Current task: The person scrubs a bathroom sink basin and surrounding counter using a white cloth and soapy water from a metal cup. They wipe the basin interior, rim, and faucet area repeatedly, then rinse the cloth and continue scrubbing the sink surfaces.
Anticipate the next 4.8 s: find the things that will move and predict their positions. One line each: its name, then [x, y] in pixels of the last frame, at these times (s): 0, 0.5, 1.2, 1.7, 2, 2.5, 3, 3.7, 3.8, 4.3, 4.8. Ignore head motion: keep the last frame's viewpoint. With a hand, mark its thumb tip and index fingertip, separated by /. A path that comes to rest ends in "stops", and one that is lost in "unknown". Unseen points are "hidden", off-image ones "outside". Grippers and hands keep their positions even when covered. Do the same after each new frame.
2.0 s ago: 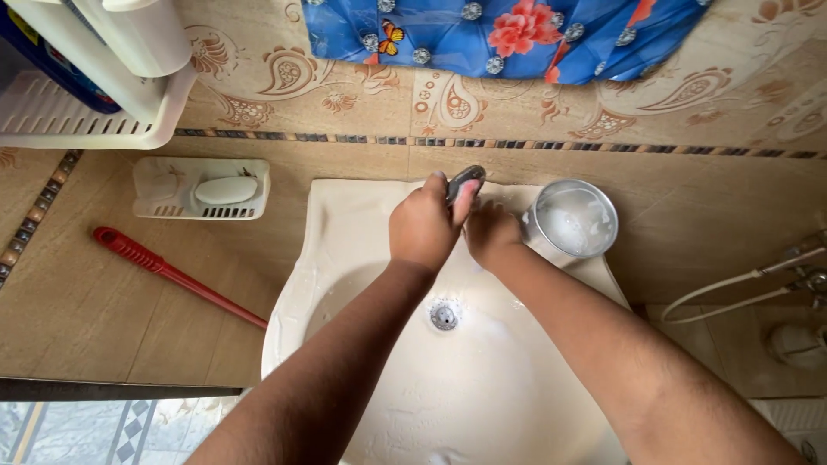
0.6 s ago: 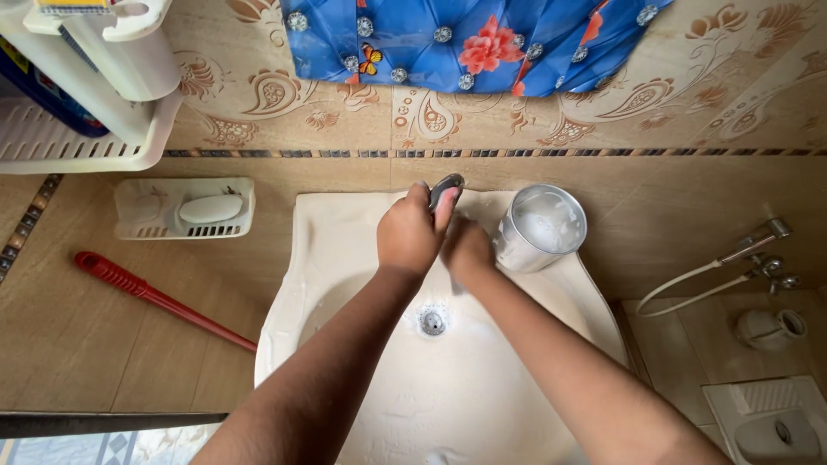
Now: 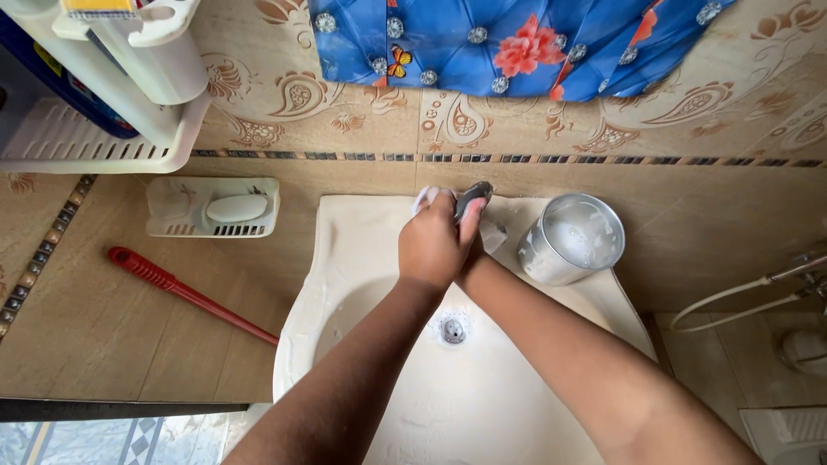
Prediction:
white cloth: [421, 199] [412, 210] [411, 221] [404, 297] [396, 272] [383, 234] [365, 268] [349, 241] [358, 246] [396, 224] [403, 239]
left hand: [482, 202]/[456, 206] [477, 203]/[448, 213] [484, 210]/[456, 220] [494, 216]/[478, 227] [395, 243]/[390, 230] [326, 316]/[312, 258] [333, 316]/[292, 270] [335, 315]/[294, 274] [336, 312]/[293, 284] [337, 304]/[296, 289] [340, 302]/[298, 288]
right hand: [458, 196]/[433, 210] [444, 192]/[424, 211] [439, 211]/[425, 222] [403, 235]/[400, 251] [398, 226]/[394, 228] [342, 231]/[371, 196] [340, 274]/[345, 241] [302, 241]/[304, 224] [290, 257]/[299, 255] [343, 221]/[340, 209] [374, 223]/[412, 197]

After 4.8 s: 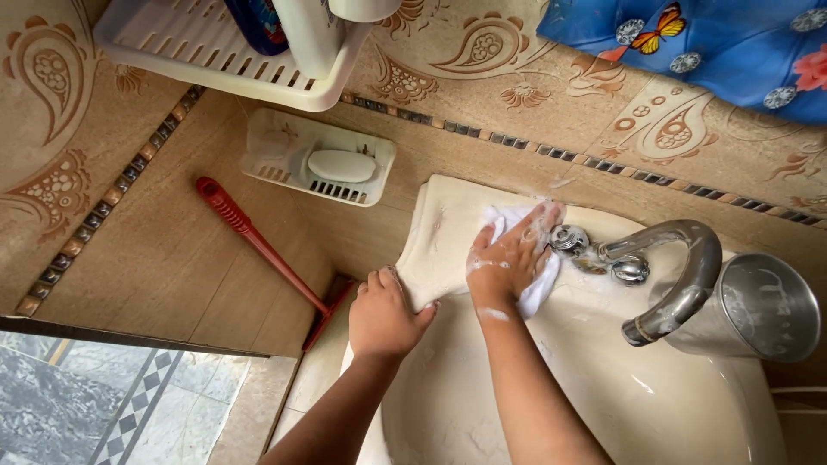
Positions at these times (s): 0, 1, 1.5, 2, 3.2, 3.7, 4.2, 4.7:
white cloth: [523, 254] [515, 268] [473, 232] [467, 240] [456, 263] [421, 245] [432, 263] [465, 262]
left hand: [435, 309]/[388, 278] [432, 308]/[386, 278] [431, 310]/[383, 282] [435, 310]/[388, 280] [423, 306]/[394, 274] [427, 309]/[389, 265] [378, 253]/[387, 262] [486, 288]/[482, 263]
right hand: [492, 226]/[548, 208] [477, 258]/[521, 228] [501, 205]/[497, 201] [455, 276]/[466, 234] [409, 303]/[414, 256] [398, 257]/[437, 211] [486, 249]/[472, 237] [529, 264]/[520, 246]

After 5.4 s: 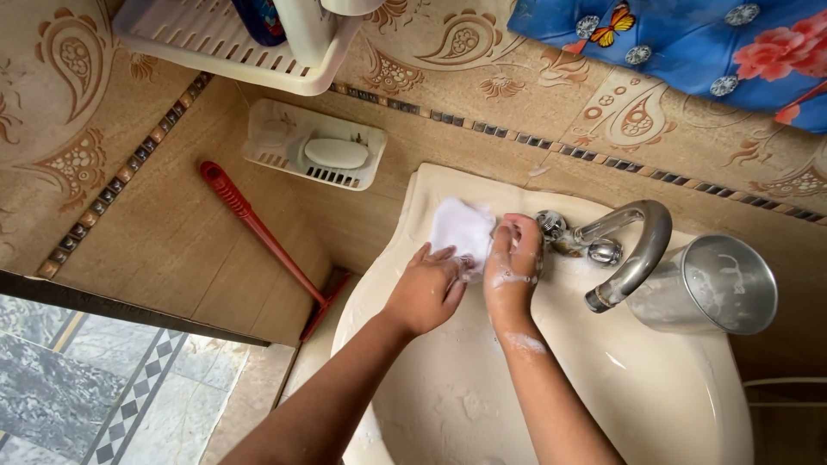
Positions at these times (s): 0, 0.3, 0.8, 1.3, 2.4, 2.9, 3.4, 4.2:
white cloth: [463, 232] [466, 222] [480, 221] [397, 247] [479, 219] [442, 277] [539, 310] [495, 282]
left hand: [454, 281]/[466, 264] [409, 304]/[378, 236] [405, 298]/[368, 257] [396, 290]/[361, 277] [397, 300]/[356, 266] [404, 301]/[376, 253] [398, 301]/[390, 249] [402, 299]/[411, 249]
right hand: [503, 227]/[506, 218] [422, 238]/[452, 199] [446, 244]/[454, 204] [377, 279]/[365, 257] [457, 239]/[455, 209] [436, 311]/[424, 282] [515, 307]/[556, 302] [523, 298]/[547, 266]

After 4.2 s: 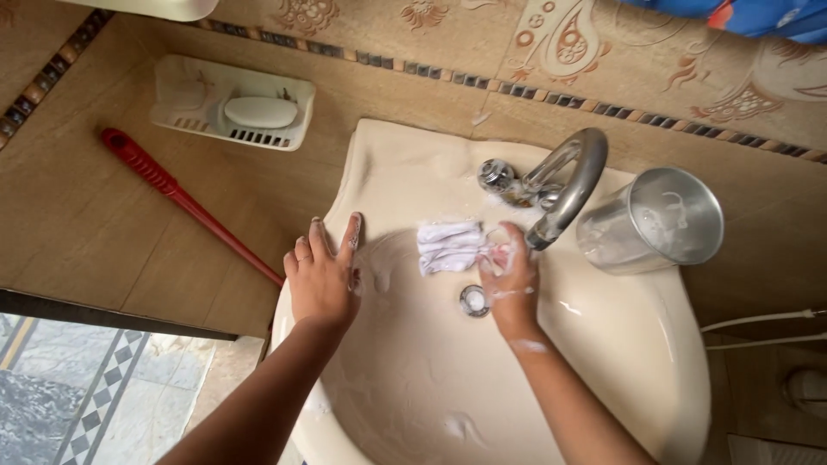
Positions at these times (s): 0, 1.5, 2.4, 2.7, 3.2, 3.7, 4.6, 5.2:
white cloth: [452, 247] [489, 204] [502, 224] [485, 203] [482, 196] [536, 235] [511, 228] [559, 240]
curved chrome faucet spout: [588, 168] [588, 168] [588, 168] [588, 168] [588, 168] [588, 168] [588, 168] [629, 194]
left hand: [352, 270]/[356, 214] [426, 261]/[447, 183] [432, 273]/[453, 186] [452, 281]/[457, 185] [457, 282]/[451, 185] [457, 280]/[451, 183] [449, 285]/[446, 188] [620, 154]/[577, 165]
right hand: [482, 261]/[504, 225] [485, 238]/[486, 202] [489, 266]/[499, 223] [480, 240]/[484, 205] [478, 235]/[473, 207] [515, 273]/[519, 239] [507, 264]/[497, 245] [515, 266]/[541, 231]

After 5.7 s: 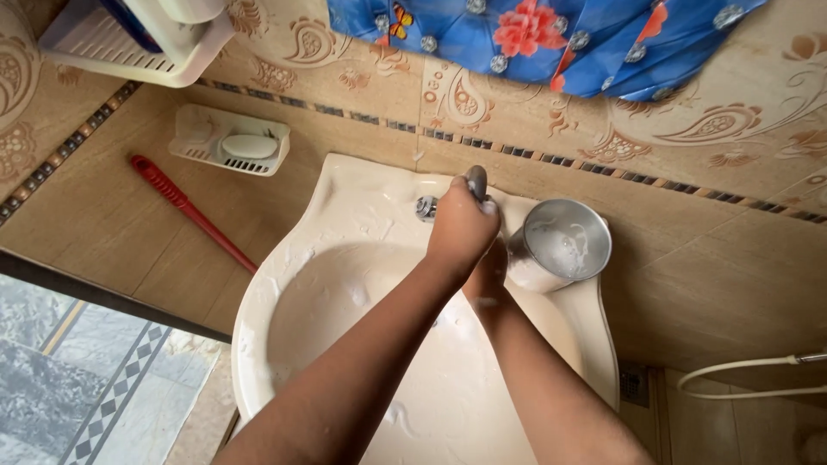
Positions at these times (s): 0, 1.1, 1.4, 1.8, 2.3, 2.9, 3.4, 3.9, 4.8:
white cloth: hidden [406, 228] [334, 217] [400, 216] [311, 237] [397, 294] [447, 350] [354, 338] [438, 322]
left hand: [484, 207]/[473, 198] [304, 310]/[295, 250] [310, 295]/[275, 245] [311, 281]/[274, 248] [307, 283]/[284, 251] [306, 291]/[286, 243] [308, 288]/[286, 242] [312, 295]/[304, 254] [333, 340]/[334, 308]
right hand: [453, 240]/[472, 229] [382, 261]/[391, 231] [322, 260]/[315, 223] [370, 245]/[385, 216] [304, 262]/[287, 237] [390, 282]/[404, 278] [450, 346]/[463, 340] [362, 332]/[366, 322] [423, 322]/[434, 311]

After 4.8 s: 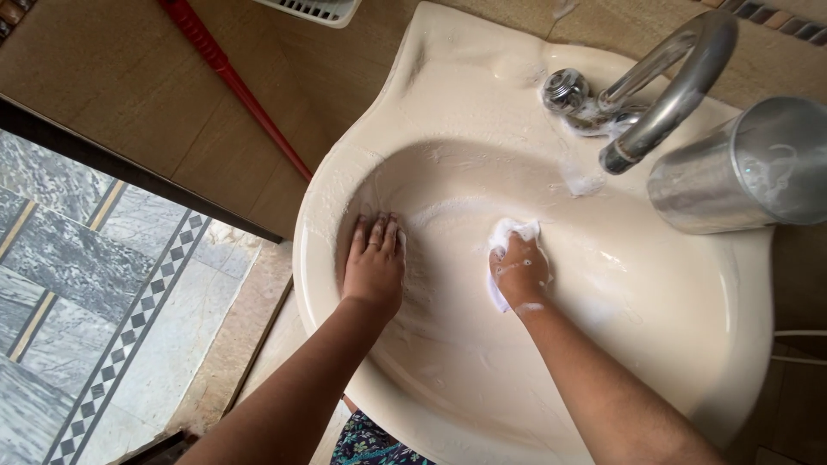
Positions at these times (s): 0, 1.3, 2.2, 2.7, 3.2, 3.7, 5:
white cloth: [514, 252] [463, 312] [624, 437] [600, 449] [514, 425] [498, 408] [492, 415]
left hand: [398, 269]/[397, 229] [405, 314]/[401, 283] [530, 402]/[509, 402] [528, 430]/[510, 408] [501, 425]/[487, 395] [493, 408]/[480, 386] [480, 426]/[473, 389]
right hand: [496, 250]/[510, 238] [522, 323]/[554, 306] [607, 427]/[608, 402] [594, 447]/[590, 416] [508, 439]/[520, 415] [501, 419]/[509, 403] [491, 427]/[497, 400]

